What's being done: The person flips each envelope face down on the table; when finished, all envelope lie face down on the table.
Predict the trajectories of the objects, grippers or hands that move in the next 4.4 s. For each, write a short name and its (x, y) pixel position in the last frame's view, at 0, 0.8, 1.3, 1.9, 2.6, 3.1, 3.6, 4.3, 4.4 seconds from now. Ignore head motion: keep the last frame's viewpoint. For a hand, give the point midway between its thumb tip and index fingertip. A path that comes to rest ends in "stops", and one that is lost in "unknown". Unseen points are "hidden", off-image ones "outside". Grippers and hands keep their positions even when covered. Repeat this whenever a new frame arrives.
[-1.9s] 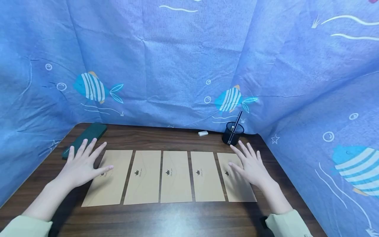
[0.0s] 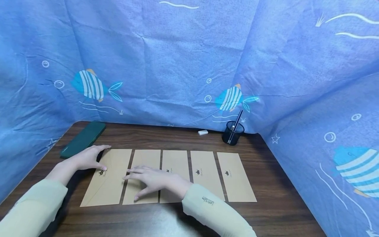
brown envelope with crown logo: (109, 176) (109, 176) (109, 176) (109, 171) (114, 160) (118, 158) (118, 156) (115, 159) (114, 161)
left hand: (108, 159) (108, 159) (108, 157) (111, 148) (113, 134) (115, 130) (117, 128) (112, 131) (111, 131)

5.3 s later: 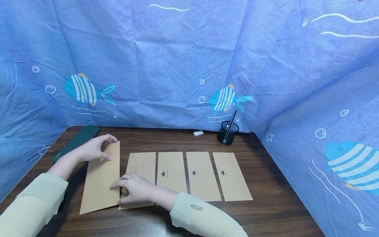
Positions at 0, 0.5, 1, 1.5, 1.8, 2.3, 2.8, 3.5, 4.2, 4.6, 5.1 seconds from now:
brown envelope with crown logo: (140, 179) (140, 179) (140, 179) (140, 179) (140, 179) (140, 179) (140, 179) (139, 178) (145, 176) (146, 173) (141, 170)
left hand: (113, 150) (118, 157) (119, 161) (126, 157) (131, 158) (132, 161) (133, 159) (129, 156) (135, 148) (139, 144) (144, 137)
right hand: (111, 198) (112, 202) (114, 196) (133, 186) (143, 188) (147, 192) (147, 193) (147, 193) (139, 176) (142, 170) (146, 173)

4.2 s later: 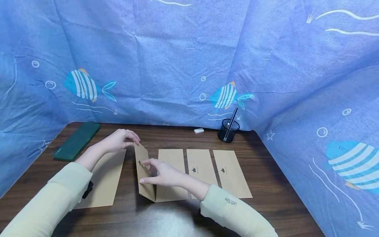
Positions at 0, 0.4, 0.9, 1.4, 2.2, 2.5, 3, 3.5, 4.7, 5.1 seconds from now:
left hand: (135, 145) (139, 140) (145, 134) (139, 142) (139, 155) (138, 157) (139, 158) (138, 157) (162, 156) (162, 156)
right hand: (140, 173) (143, 166) (146, 170) (148, 171) (146, 181) (146, 183) (154, 180) (172, 181) (178, 186) (178, 186)

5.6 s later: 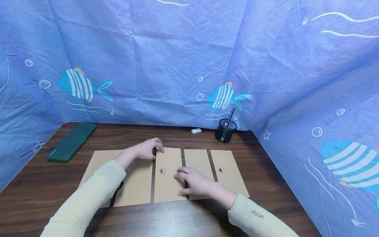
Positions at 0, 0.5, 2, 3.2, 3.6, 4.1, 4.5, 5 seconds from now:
brown envelope with crown logo: (169, 173) (171, 173) (174, 165) (171, 172) stops
left hand: (158, 155) (160, 153) (171, 134) (163, 153) (164, 158) stops
right hand: (175, 186) (170, 179) (179, 165) (178, 174) (176, 177) (177, 180) (182, 175) (200, 174)

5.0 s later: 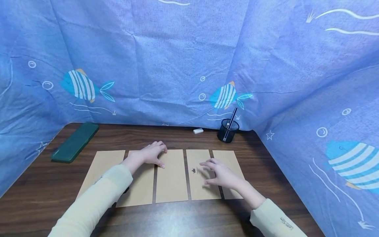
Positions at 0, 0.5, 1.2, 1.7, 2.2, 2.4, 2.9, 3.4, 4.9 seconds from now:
left hand: (165, 161) (165, 161) (175, 157) (191, 159) (194, 162) (193, 162) (192, 162) (192, 160) (197, 149)
right hand: (202, 175) (210, 184) (211, 185) (211, 185) (211, 185) (211, 185) (211, 185) (211, 184) (204, 168)

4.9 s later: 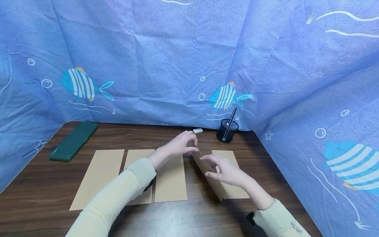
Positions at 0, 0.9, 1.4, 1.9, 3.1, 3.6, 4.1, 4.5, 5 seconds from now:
left hand: (197, 149) (195, 144) (191, 149) (192, 151) (188, 162) (189, 164) (189, 164) (202, 164) (215, 177)
right hand: (203, 168) (212, 163) (210, 164) (207, 171) (208, 171) (226, 168) (234, 175) stops

